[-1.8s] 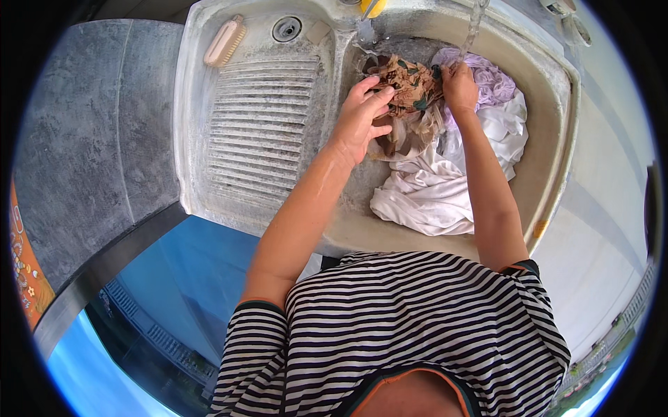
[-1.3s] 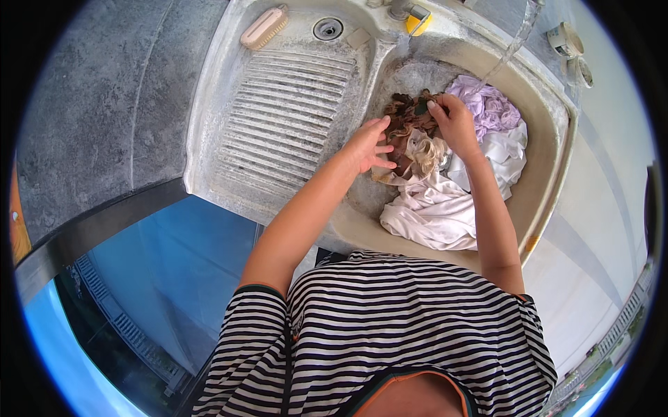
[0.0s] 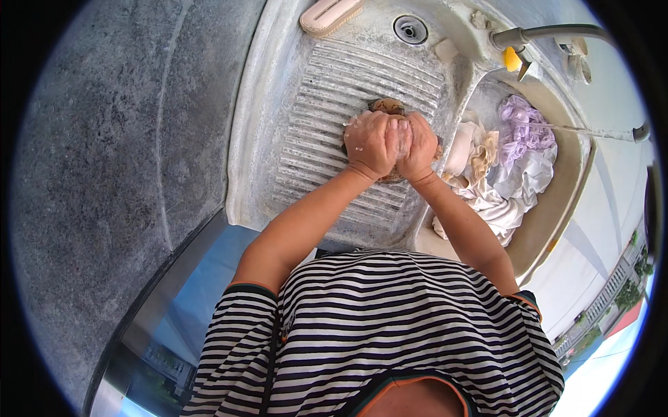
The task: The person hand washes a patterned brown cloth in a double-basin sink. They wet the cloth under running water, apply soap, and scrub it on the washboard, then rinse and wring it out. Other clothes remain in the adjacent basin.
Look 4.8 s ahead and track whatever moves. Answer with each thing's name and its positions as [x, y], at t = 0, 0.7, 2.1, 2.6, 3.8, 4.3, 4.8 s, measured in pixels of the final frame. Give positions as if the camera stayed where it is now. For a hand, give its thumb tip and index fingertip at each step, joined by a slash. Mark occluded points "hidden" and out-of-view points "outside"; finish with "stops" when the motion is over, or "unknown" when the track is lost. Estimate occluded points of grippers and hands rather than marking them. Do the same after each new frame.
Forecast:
brown patterned cloth: [386, 130] [347, 111] [355, 95] [356, 96] [364, 146] [353, 140] [357, 145]
yellow soap bar: [511, 59] [511, 59] [512, 41] [541, 117] hidden hidden hidden
left hand: [398, 122]/[392, 125] [328, 183]/[316, 178] [357, 162]/[347, 136] [360, 157]/[351, 132] [360, 234]/[355, 226] [350, 215]/[345, 208] [343, 209]/[339, 204]
right hand: [401, 121]/[397, 121] [440, 64]/[443, 56] [499, 45]/[513, 45] [547, 100]/[544, 101] [399, 62]/[412, 78] [364, 56]/[373, 59] [340, 55]/[355, 64]

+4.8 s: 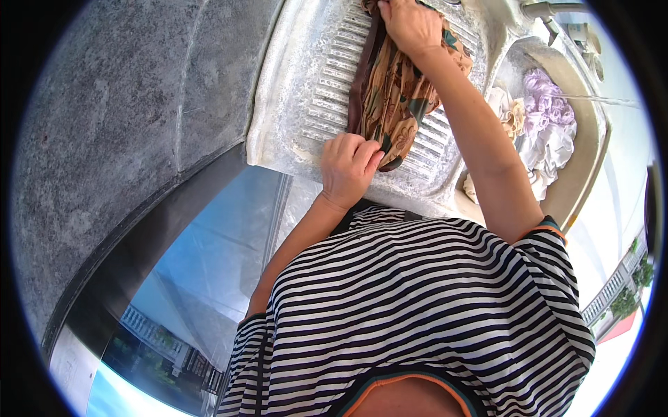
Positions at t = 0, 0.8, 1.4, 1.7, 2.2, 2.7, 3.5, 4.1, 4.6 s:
brown patterned cloth: [397, 89] [396, 96] [396, 81] [388, 99] [387, 100] [387, 92] [421, 67] [413, 76] [416, 63]
left hand: [380, 155]/[377, 148] [377, 173]/[369, 173] [391, 146]/[385, 145] [374, 164]/[361, 171] [372, 163]/[364, 167] [373, 146]/[340, 108] [371, 168]/[380, 165] [384, 182]/[374, 178] [435, 153]/[411, 84]
right hand: [379, 4]/[394, 14] [391, 24]/[411, 32] [436, 22]/[447, 42] [379, 42]/[398, 49] [363, 34]/[384, 34] [429, 1]/[424, 12] [375, 91]/[394, 100] [356, 111]/[376, 113] [374, 108]/[378, 97]

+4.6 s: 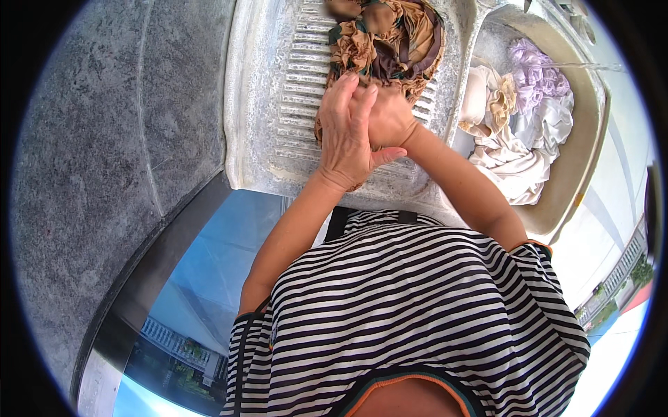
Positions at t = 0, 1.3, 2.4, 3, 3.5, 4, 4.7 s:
brown patterned cloth: [384, 57] [361, 92] [362, 107] [356, 101] [358, 98] [374, 83] [369, 88]
left hand: [409, 153]/[372, 85] [317, 96]/[311, 83] [325, 160]/[319, 141] [318, 157]/[314, 134] [315, 155]/[313, 132] [362, 98]/[311, 56] [341, 140]/[311, 116]
right hand: [346, 112]/[350, 100] [374, 0]/outside [358, 41]/[375, 37] [369, 42]/[385, 40] [383, 23]/[401, 22] [425, 17]/[434, 20] [349, 55]/[361, 50]

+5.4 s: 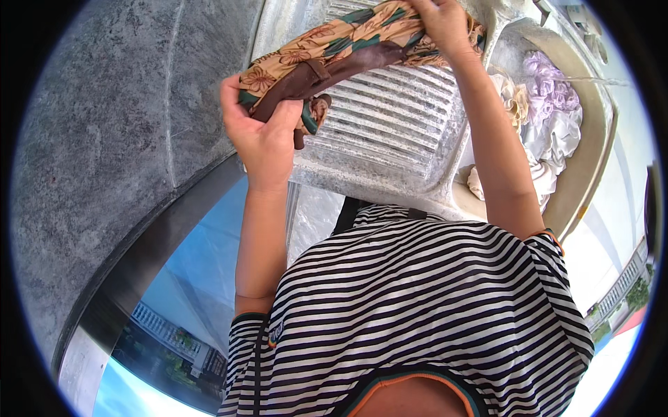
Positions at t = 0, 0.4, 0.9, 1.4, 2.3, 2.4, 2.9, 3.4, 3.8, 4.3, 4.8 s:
brown patterned cloth: [350, 52] [407, 65] [397, 84] [410, 77] [401, 101] [398, 100] [378, 101] [392, 98] [355, 75] [373, 91] [367, 92]
yellow soap bar: hidden hidden hidden hidden hidden [414, 70] [437, 84] hidden hidden hidden hidden
left hand: [302, 94]/[271, 73] [375, 166]/[378, 150] [379, 170]/[375, 152] [363, 176]/[363, 168] [368, 60]/[367, 48] [372, 77]/[370, 70] [247, 98]/[268, 105] [297, 135]/[274, 147] [207, 104]/[171, 138] [348, 169]/[333, 169] [377, 172]/[370, 163]
right hand: outside/[425, 3] [392, 63]/[410, 64] [395, 68]/[406, 55] [335, 108]/[354, 97] [390, 62]/[393, 56] [400, 50]/[409, 39] [422, 72]/[416, 66] [437, 13]/[450, 17] outside [375, 51]/[394, 46] [351, 36]/[371, 29]

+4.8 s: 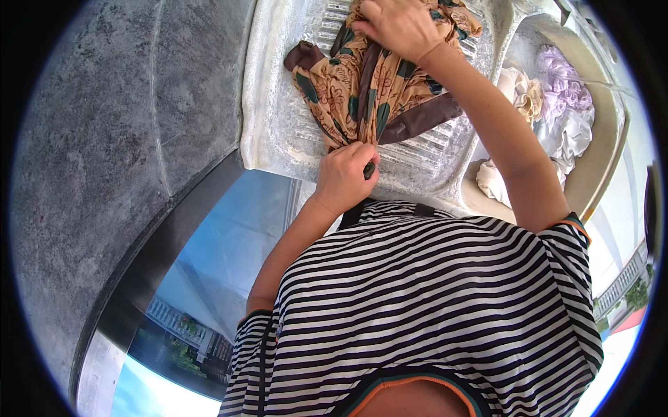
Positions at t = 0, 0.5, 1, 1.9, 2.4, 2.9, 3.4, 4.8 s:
brown patterned cloth: [374, 83] [383, 79] [395, 75] [399, 100] [403, 96] [402, 92] [403, 94] [370, 63]
left hand: [383, 168]/[377, 159] [326, 100]/[317, 76] [351, 152]/[350, 147] [354, 163]/[361, 167] [355, 161]/[364, 164] [401, 147]/[398, 116] [379, 148]/[377, 154] [358, 62]/[340, 22]
right hand: [356, 23]/[378, 16] [388, 14]/[402, 10] [406, 7]/outside [363, 49]/[383, 47] [366, 36]/[379, 21] [376, 57]/[393, 45] [382, 44]/[381, 21] [373, 120]/[384, 120]

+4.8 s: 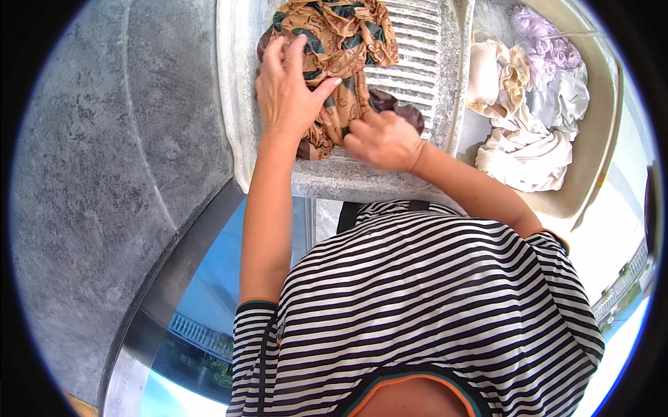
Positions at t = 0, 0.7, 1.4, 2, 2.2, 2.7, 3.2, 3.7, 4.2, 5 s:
brown patterned cloth: [336, 73] [336, 31] [351, 94] [360, 84] [353, 89] [342, 99] [363, 65] [366, 70] [367, 54] [370, 84]
left hand: [325, 74]/[296, 42] [296, 110]/[300, 106] [345, 164]/[348, 160] [367, 167]/[340, 140] [356, 161]/[347, 140] [307, 172]/[301, 177] [356, 149]/[349, 134] [337, 131]/[307, 116] [383, 100]/[346, 56] [355, 165]/[350, 154]
right hand: [353, 127]/[363, 125] outside [344, 4]/[371, 7] [362, 96]/[372, 83] [394, 46]/[406, 44] [380, 68]/[360, 60] [337, 77]/[347, 61] [311, 64]/[325, 56] [355, 5]/[370, 3] outside/[416, 5]

